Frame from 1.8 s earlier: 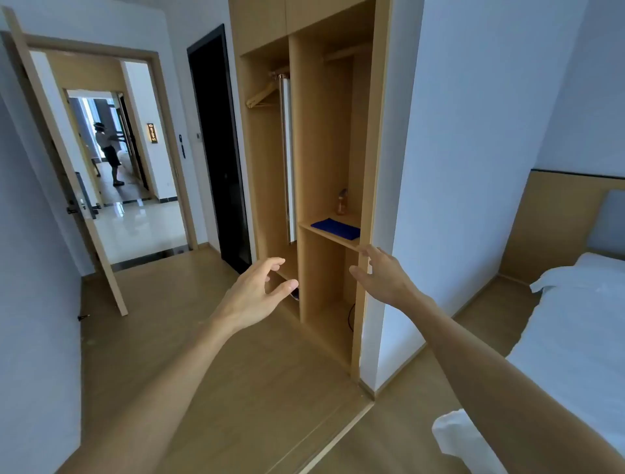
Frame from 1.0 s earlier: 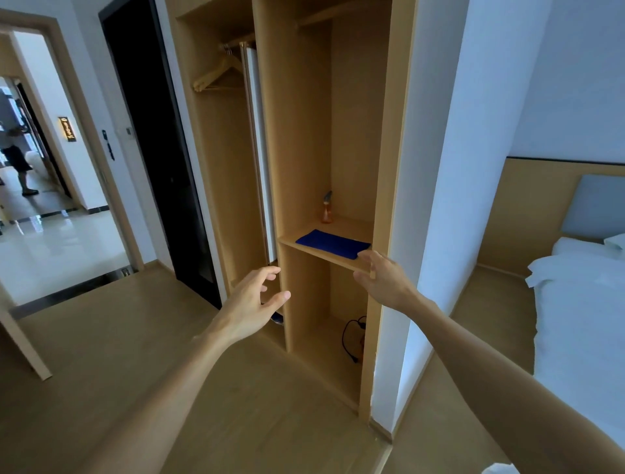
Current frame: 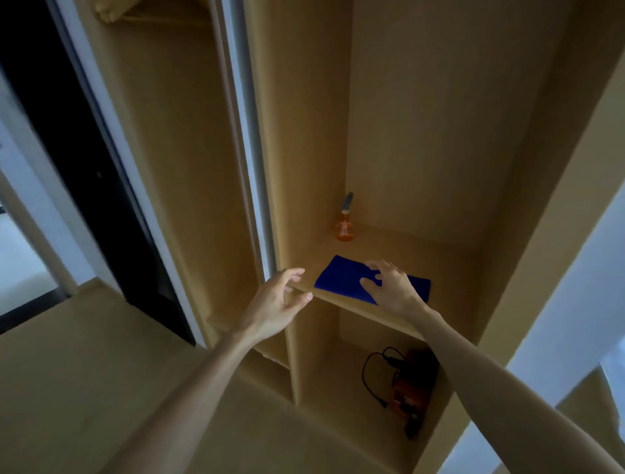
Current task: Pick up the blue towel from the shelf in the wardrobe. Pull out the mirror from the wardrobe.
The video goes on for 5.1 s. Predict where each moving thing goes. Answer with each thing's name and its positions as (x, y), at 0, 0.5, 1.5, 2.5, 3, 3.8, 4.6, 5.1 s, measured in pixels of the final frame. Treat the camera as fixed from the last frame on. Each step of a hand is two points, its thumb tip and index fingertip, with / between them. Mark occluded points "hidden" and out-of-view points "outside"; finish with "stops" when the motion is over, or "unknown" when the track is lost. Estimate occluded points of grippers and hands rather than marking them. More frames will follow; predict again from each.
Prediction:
blue towel: (359, 280) (359, 280) (367, 296) (361, 257) (354, 254) (321, 232) (172, 214) (178, 162)
left hand: (311, 293)/(304, 268) (341, 264)/(344, 256) (332, 310)/(346, 286) (355, 234)/(361, 242) (353, 239)/(357, 237) (305, 213)/(310, 210) (130, 183)/(175, 190) (156, 134)/(179, 144)
right hand: (364, 279)/(367, 261) (395, 276)/(398, 268) (377, 333)/(387, 304) (371, 237)/(371, 240) (366, 239)/(359, 236) (325, 201)/(322, 207) (150, 184)/(168, 179) (203, 103)/(207, 93)

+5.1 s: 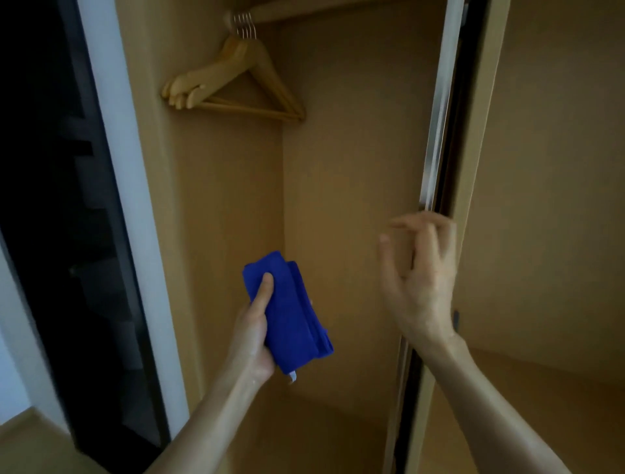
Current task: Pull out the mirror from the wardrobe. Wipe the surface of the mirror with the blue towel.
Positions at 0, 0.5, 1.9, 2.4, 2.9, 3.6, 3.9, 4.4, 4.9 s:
blue towel: (287, 311) (306, 250) (321, 273) (346, 286) (339, 279) (371, 212) (479, 109) outside (530, 12)
framed rectangular mirror: (430, 205) (414, 212) (406, 306) (420, 308) (405, 302) (341, 234) (341, 234) (383, 199) (395, 200)
left hand: (273, 278)/(297, 286) (296, 217)/(314, 226) (316, 224)/(352, 240) (356, 234)/(375, 226) (355, 234)/(369, 218) (396, 139)/(412, 127) (362, 74)/(388, 63) (307, 33)/(326, 51) (303, 41)/(325, 83)
right hand: (388, 239)/(396, 226) (414, 199)/(440, 171) (560, 254)/(513, 296) outside outside (403, 193)/(419, 148) (528, 58)/(542, 4) outside (487, 48)/(498, 11)

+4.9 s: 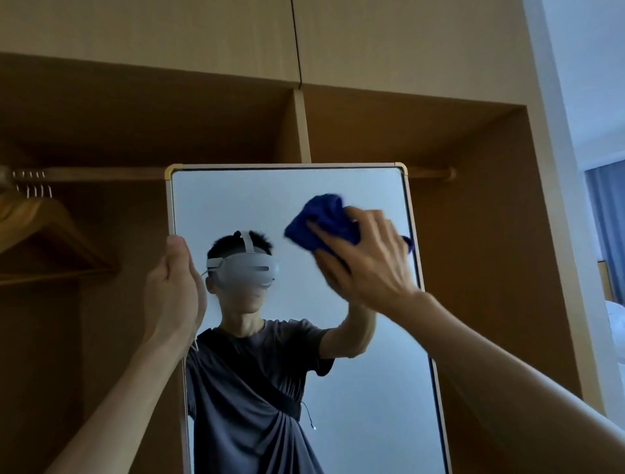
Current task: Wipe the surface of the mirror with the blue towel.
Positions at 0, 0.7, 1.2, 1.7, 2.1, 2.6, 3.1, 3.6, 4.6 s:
blue towel: (340, 227) (301, 207) (218, 178) (230, 171) (214, 343) (252, 278) (344, 197) (327, 332) (400, 258)
framed rectangular mirror: (305, 376) (311, 370) (303, 368) (308, 382) (314, 390) (312, 390) (312, 391) (309, 409) (314, 409)
left hand: (172, 234)/(200, 269) (172, 238)/(202, 264) (168, 244)/(200, 287) (168, 308)/(181, 330) (167, 333)/(208, 326) (174, 313)/(206, 321) (177, 305)/(208, 338) (196, 299)/(204, 349) (191, 307)/(208, 347)
right hand: (323, 244)/(320, 222) (290, 226)/(289, 202) (190, 188)/(195, 162) (208, 171)/(212, 143) (207, 358)/(216, 352) (236, 293)/(241, 284) (328, 193)/(335, 171) (317, 346)/(326, 341) (391, 257)/(401, 234)

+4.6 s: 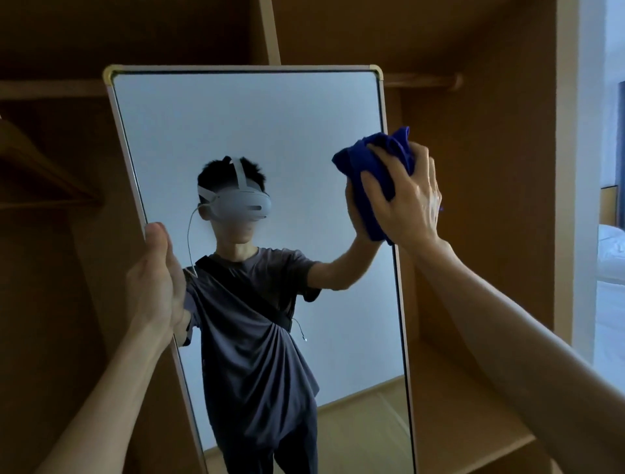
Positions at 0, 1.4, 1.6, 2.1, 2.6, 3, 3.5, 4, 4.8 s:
blue towel: (379, 171) (312, 210) (256, 308) (219, 237) (230, 395) (217, 311) (251, 380) (272, 425) (318, 422)
framed rectangular mirror: (281, 313) (283, 302) (284, 300) (284, 302) (290, 277) (288, 273) (290, 274) (291, 276) (286, 277)
left hand: (152, 224)/(178, 262) (160, 292)/(194, 328) (158, 293)/(185, 280) (159, 308)/(200, 294) (159, 341)/(216, 338) (169, 385)/(214, 376) (178, 379)/(229, 369) (182, 380)/(208, 396) (190, 379)/(197, 369)
right hand: (369, 169)/(381, 143) (299, 208)/(308, 189) (243, 324)/(248, 322) (200, 245)/(211, 233) (228, 407)/(228, 424) (203, 325)/(216, 322) (250, 389)/(251, 403) (275, 435)/(274, 450) (329, 434)/(315, 447)

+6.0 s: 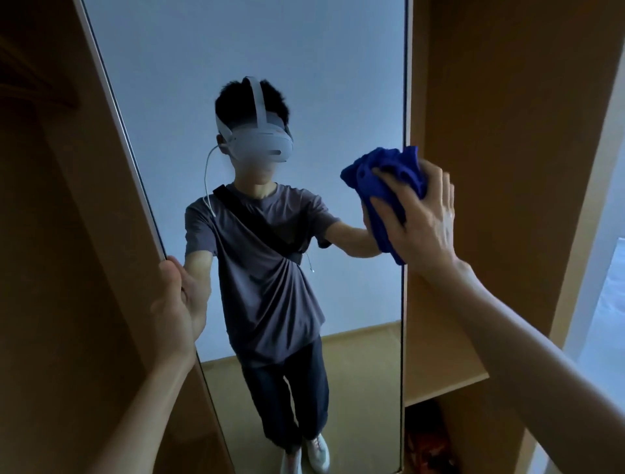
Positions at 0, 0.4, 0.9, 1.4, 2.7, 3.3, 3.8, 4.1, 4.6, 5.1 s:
blue towel: (389, 188) (373, 323) (370, 310) (380, 308) (312, 403) (306, 386) (284, 354) (248, 430) (241, 386) (274, 444)
framed rectangular mirror: (273, 181) (282, 212) (289, 264) (294, 300) (303, 345) (307, 368) (309, 370) (307, 377) (309, 365) (308, 377)
left hand: (168, 263)/(199, 270) (185, 314)/(195, 298) (187, 327)/(214, 335) (200, 388)/(207, 357) (212, 424)/(204, 387) (215, 427)/(232, 434) (211, 426)/(227, 450) (209, 428)/(240, 415) (198, 437)/(223, 399) (211, 455)/(227, 413)
right hand: (380, 191)/(387, 165) (369, 340)/(368, 329) (360, 317)/(365, 296) (376, 310)/(380, 288) (303, 416)/(304, 403) (292, 399)/(294, 384) (272, 363)/(273, 343) (241, 447)/(238, 427) (233, 399)/(232, 381) (269, 457)/(274, 447)

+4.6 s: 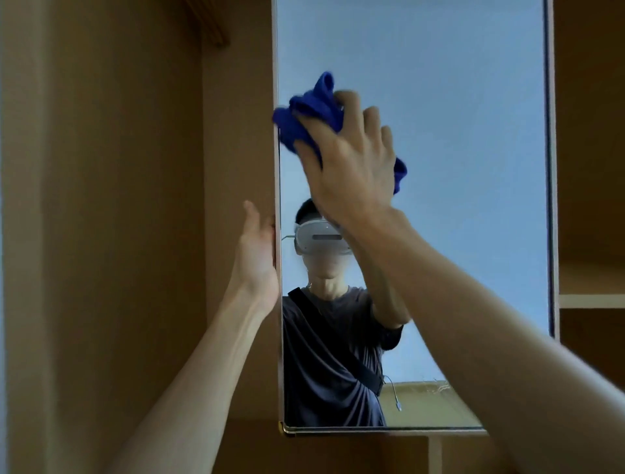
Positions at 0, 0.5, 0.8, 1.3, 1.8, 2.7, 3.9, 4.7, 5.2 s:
blue towel: (320, 123) (344, 254) (318, 244) (432, 194) (431, 318) (541, 227) (477, 366) (434, 367) (308, 400)
framed rectangular mirror: (414, 93) (413, 95) (415, 103) (413, 114) (407, 115) (403, 117) (398, 147) (405, 134) (411, 135)
left hand: (254, 205)/(290, 201) (264, 225)/(289, 232) (255, 267)/(294, 267) (284, 257)/(300, 298) (281, 257)/(300, 293) (283, 258)/(293, 289) (278, 315)/(288, 360) (281, 311)/(278, 358) (290, 319)/(317, 321)
right hand: (308, 136)/(311, 120) (335, 268)/(344, 266) (308, 259)/(314, 258) (415, 195)/(425, 179) (422, 332)/(436, 337) (528, 230)/(545, 201) (468, 385)/(476, 364) (418, 377)/(434, 350) (309, 426)/(306, 424)

